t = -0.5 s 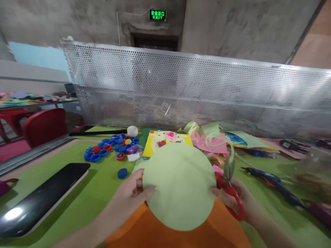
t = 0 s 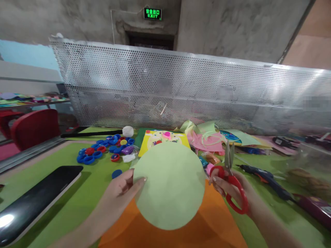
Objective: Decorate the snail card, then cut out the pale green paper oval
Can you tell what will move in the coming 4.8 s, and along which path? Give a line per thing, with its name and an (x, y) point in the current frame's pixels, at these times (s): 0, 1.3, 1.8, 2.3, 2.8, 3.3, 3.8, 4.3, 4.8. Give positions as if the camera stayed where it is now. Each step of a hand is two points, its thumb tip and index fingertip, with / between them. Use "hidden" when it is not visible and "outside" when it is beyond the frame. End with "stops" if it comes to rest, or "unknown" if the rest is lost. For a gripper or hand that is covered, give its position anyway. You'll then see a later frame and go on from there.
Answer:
pale green paper oval: (170, 185) hidden (167, 188) (168, 188) (170, 188) (171, 188) (172, 191) (179, 198) (171, 191)
red-handled scissors: (229, 176) (226, 197) (225, 195) (226, 194) (227, 190) (226, 191) (227, 191) (238, 196) (230, 191)
right hand: (209, 176)/(215, 183) (215, 202)/(214, 209) (218, 201)/(215, 210) (225, 204)/(214, 207) (223, 192)/(214, 197) (221, 193)/(214, 195) (222, 192)/(214, 194) (214, 192)/(216, 197) (218, 194)/(212, 190)

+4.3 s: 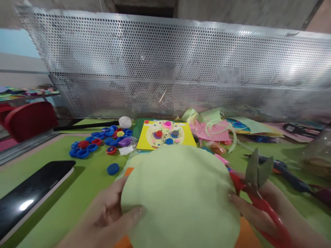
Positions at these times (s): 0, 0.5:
pale green paper oval: (181, 200) (171, 193)
red-handled scissors: (255, 196) (246, 191)
left hand: (147, 202)/(148, 176) (148, 199)/(149, 191)
right hand: (224, 191)/(225, 196) (231, 195)/(221, 187)

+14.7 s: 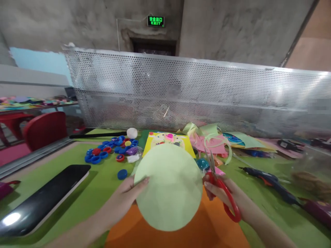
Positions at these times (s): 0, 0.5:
pale green paper oval: (169, 186) (182, 204)
left hand: (149, 175)/(151, 185) (164, 208)/(167, 190)
right hand: (201, 182)/(206, 189) (204, 187)/(212, 186)

